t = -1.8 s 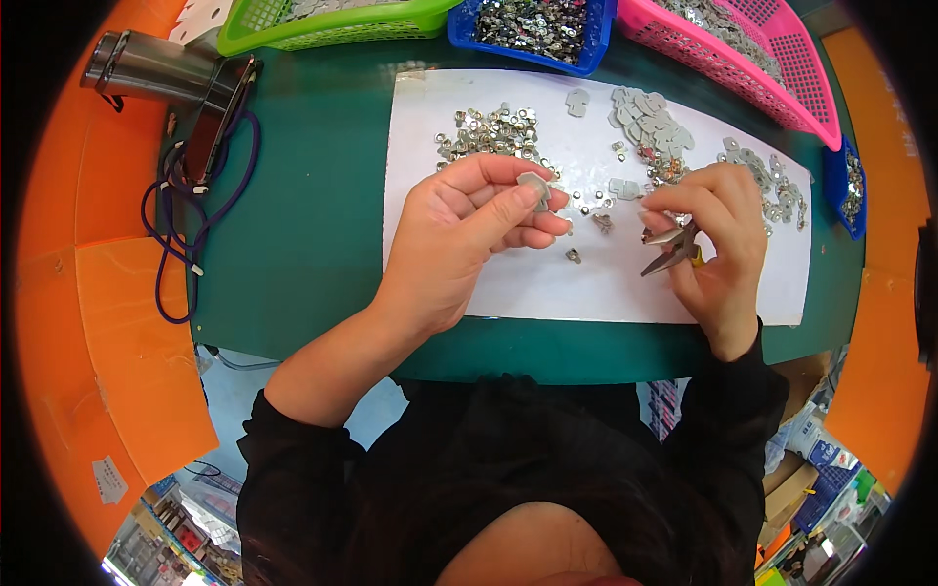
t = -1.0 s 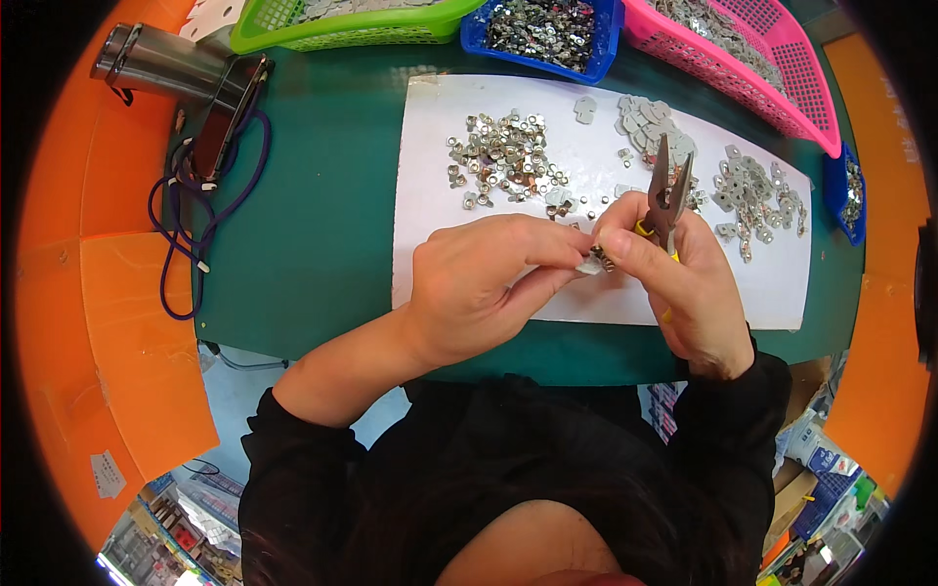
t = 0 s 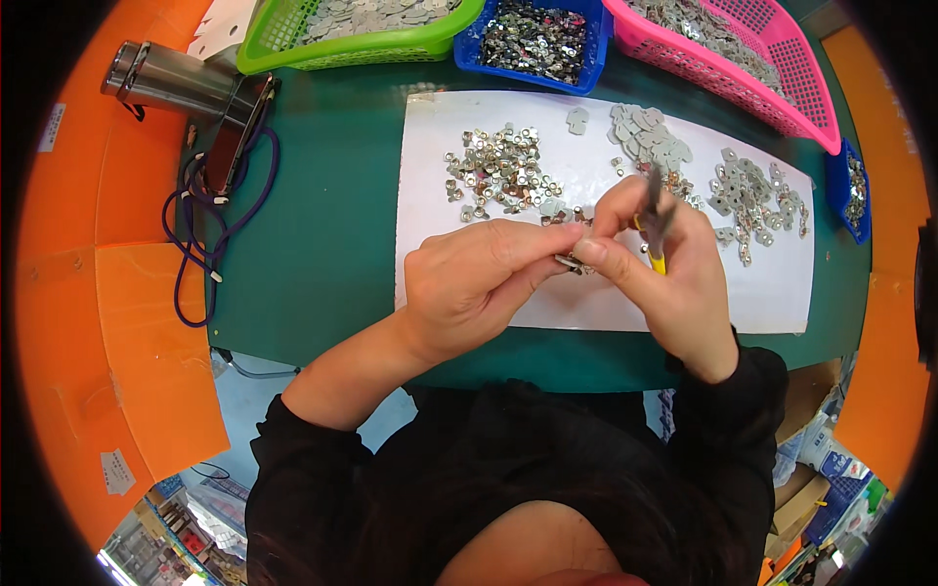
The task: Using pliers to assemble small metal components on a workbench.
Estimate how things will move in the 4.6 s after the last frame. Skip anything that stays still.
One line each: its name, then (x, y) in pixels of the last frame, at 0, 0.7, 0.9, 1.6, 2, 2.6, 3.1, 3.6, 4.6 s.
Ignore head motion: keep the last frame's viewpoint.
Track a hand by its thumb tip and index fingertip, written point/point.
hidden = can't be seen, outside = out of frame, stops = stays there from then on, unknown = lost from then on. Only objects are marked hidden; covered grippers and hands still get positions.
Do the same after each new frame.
yellow-handled needle-nose pliers: (655, 230) (635, 251) (626, 252) (623, 252) (633, 301) (607, 307) (599, 305) (622, 296) (616, 296)
small gray notched plate: (569, 262) (547, 239) (552, 249) (556, 243) (546, 266) (553, 277) stops
small silver metal clip: (577, 264) (555, 233) (561, 243) hidden hidden hidden hidden hidden hidden
left hand: (556, 259)/(574, 229) (536, 247)/(541, 217) (534, 251)/(545, 227) (548, 239)/(552, 227) (535, 255)/(529, 263) (541, 269)/(539, 273) (536, 259)/(528, 280) (543, 260)/(539, 278) (538, 256)/(534, 275)
right hand: (581, 247)/(596, 244) (643, 252)/(634, 215) (641, 258)/(628, 221) (643, 256)/(637, 237) (608, 316)/(628, 324) (588, 339)/(629, 383) (574, 334)/(617, 346) (604, 310)/(636, 308) (599, 311)/(624, 308)

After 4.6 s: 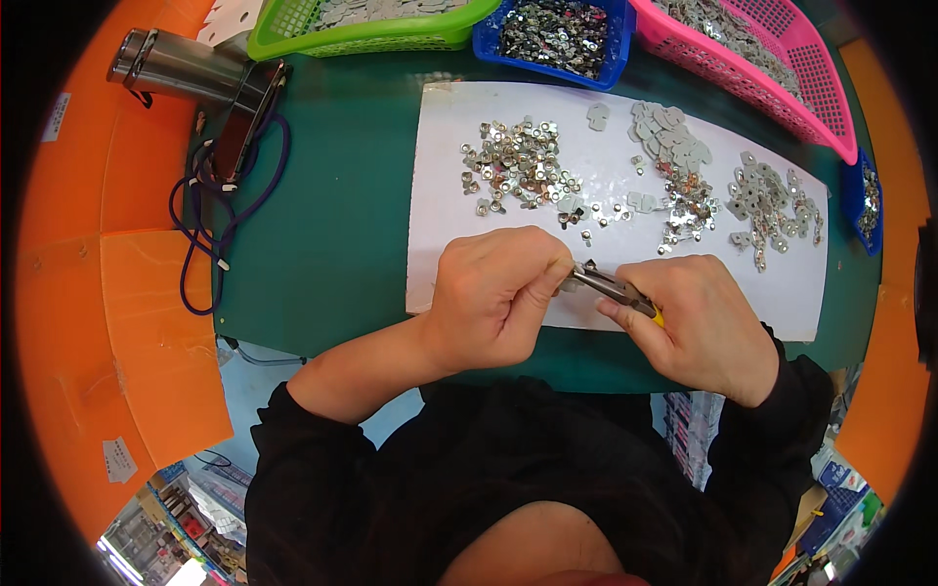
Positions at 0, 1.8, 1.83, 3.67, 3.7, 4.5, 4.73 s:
yellow-handled needle-nose pliers: (632, 296) (665, 249) (661, 249) (656, 247) stops
small gray notched plate: (567, 280) (564, 231) (561, 227) (564, 236) stops
left hand: (556, 253)/(550, 272) (544, 197)/(567, 245) (540, 193)/(564, 240) (545, 205)/(556, 252) stops
right hand: (615, 311)/(639, 308) (628, 245)/(619, 225) (633, 241)/(621, 220) (621, 229)/(621, 220) stops

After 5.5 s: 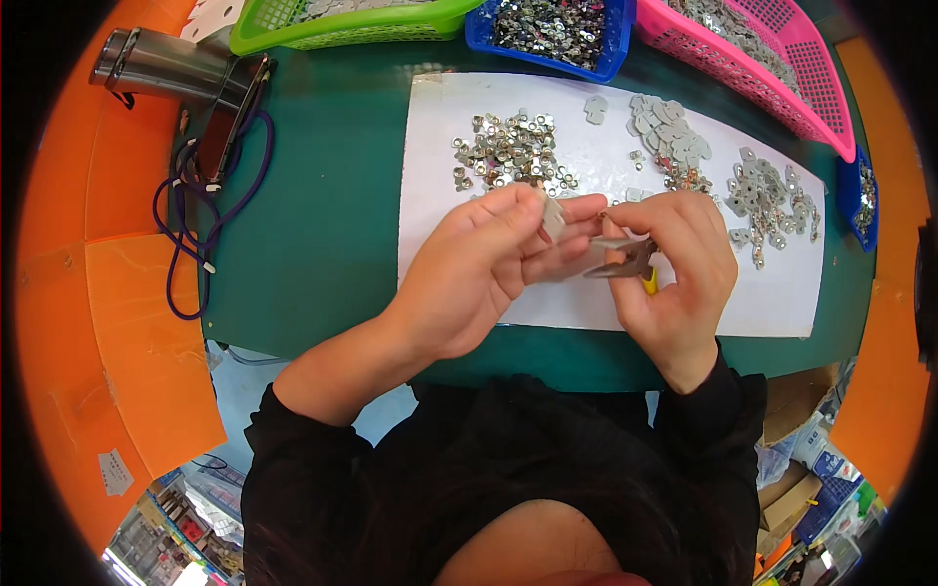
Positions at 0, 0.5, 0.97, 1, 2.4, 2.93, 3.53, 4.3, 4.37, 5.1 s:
yellow-handled needle-nose pliers: (638, 258) (667, 233) (658, 238) (656, 243) (673, 315) (672, 274) (658, 256) (639, 292) (639, 293) (622, 283)
small gray notched plate: (551, 218) (580, 251) (580, 257) (579, 257) (573, 262) (570, 263) (573, 267) (568, 254) (567, 255) (554, 245)
small silver metal clip: (602, 217) (593, 255) (590, 269) (589, 272) (587, 252) (581, 251) (584, 259) hidden hidden hidden
left hand: (538, 193)/(564, 231) (561, 243)/(564, 244) (566, 246)/(564, 246) (566, 247)/(565, 247) (562, 265)/(589, 232) (559, 264)/(580, 228) (571, 269)/(584, 230) (558, 252)/(575, 255) (557, 253)/(577, 257) (555, 251)/(556, 255)
right hand: (626, 229)/(626, 219) (605, 248)/(594, 250) (603, 267)/(599, 270) (600, 269)/(598, 270) (673, 261)/(651, 219) (663, 244)/(657, 202) (672, 225)/(667, 189) (616, 328)/(635, 347) (618, 333)/(637, 351) (607, 302)/(634, 314)

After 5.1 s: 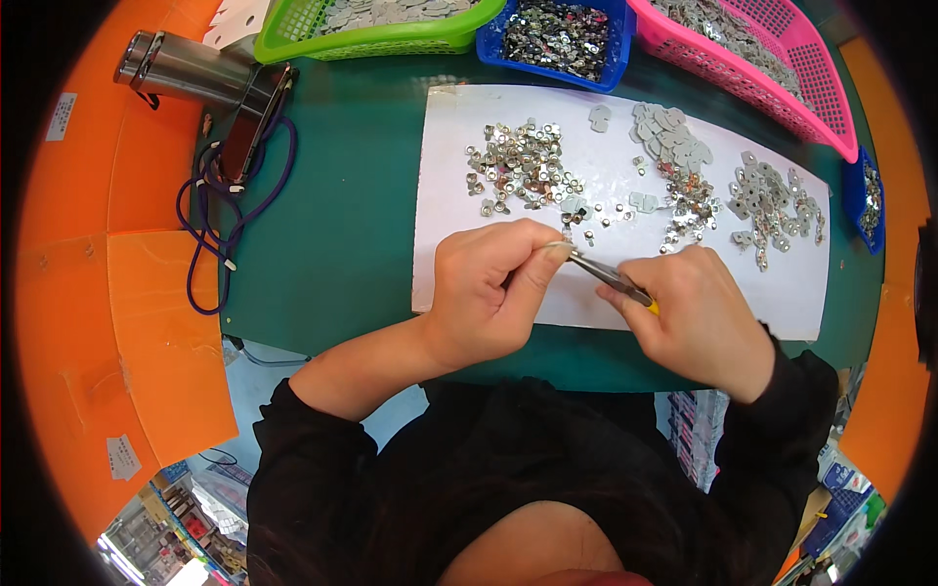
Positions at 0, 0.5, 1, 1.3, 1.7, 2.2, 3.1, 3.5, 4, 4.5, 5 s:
yellow-handled needle-nose pliers: (626, 284) (629, 270) (619, 264) (630, 252) (785, 247) (669, 207) (630, 235) (565, 295) (586, 299) (653, 242) (624, 291)
small gray notched plate: (560, 246) (558, 237) (556, 229) (564, 223) hidden hidden hidden hidden hidden hidden hidden
small gray notched plate: hidden hidden hidden hidden hidden hidden (580, 240) (567, 192) (577, 213) (589, 240) (583, 240)
small silver metal clip: hidden hidden hidden hidden (509, 215) (508, 213) (524, 234) (531, 244) (558, 236) (586, 228) (584, 230)
left hand: (560, 252)/(562, 256) (559, 243)/(561, 251) (554, 236)/(558, 248) (560, 224)/(569, 239) (493, 156)/(548, 158) (499, 160)/(550, 161) (568, 215)/(590, 245) (537, 186)/(579, 196) (550, 214)/(585, 232) (584, 242)/(611, 261) (579, 240)/(608, 264)
right hand: (611, 302)/(638, 315) (612, 289)/(642, 290) (612, 275)/(633, 277) (636, 260)/(648, 253) (783, 242)/(800, 247) (673, 218)/(676, 193) (618, 237)/(614, 220) (585, 263)/(566, 239) (586, 263)/(578, 249) (603, 231)/(606, 225) (606, 258)/(606, 224)

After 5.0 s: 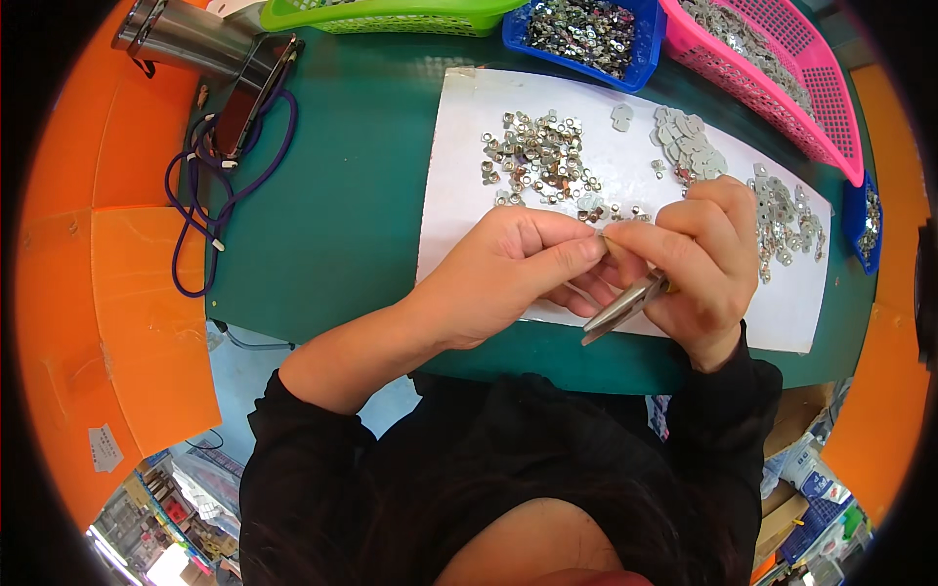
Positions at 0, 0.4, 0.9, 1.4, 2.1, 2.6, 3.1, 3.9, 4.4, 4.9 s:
yellow-handled needle-nose pliers: (640, 294) (680, 251) (672, 265) (681, 266) (645, 322) (649, 362) (686, 296) (659, 280) (611, 306) (597, 301)
small gray notched plate: (602, 239) (616, 235) (613, 239) (614, 238) (592, 259) (608, 286) (594, 229) (604, 259) (570, 230) (563, 216)
left hand: (599, 239)/(624, 265) (595, 230)/(622, 250) (592, 243)/(616, 251) (594, 246)/(615, 246) (585, 241)/(577, 260) (601, 278)/(595, 318) (580, 235)/(568, 280) (597, 258)/(587, 278) (569, 231)/(565, 255) (553, 214)/(560, 248)
right hand: (622, 259)/(629, 226) (627, 260)/(642, 222) (620, 252)/(633, 238) (615, 253)/(627, 244) (583, 278)/(617, 271) (633, 299)/(636, 285) (639, 300)/(657, 283) (633, 258)/(641, 253) (614, 310)/(606, 393) (602, 303)/(598, 391)

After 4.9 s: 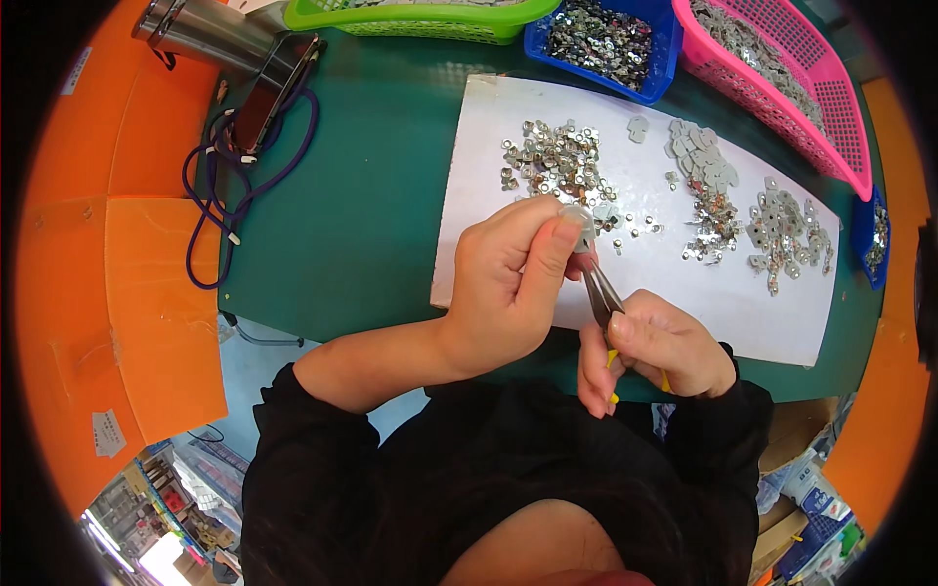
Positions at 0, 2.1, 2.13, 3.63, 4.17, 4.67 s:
yellow-handled needle-nose pliers: (608, 308) (654, 299) (655, 301) (626, 281) (678, 280) (671, 234)
small gray notched plate: (577, 224) (595, 231) (591, 228) (581, 231) (572, 205) (579, 198)
left hand: (568, 222)/(573, 255) (596, 240)/(591, 246) (593, 234)/(589, 243) (580, 231)/(581, 252) (548, 195)/(561, 192) (578, 205)/(579, 171)
right hand: (613, 309)/(606, 395) (634, 302)/(670, 306) (633, 304)/(669, 308) (608, 293)/(632, 302) (669, 276)/(685, 267) (670, 244)/(676, 223)

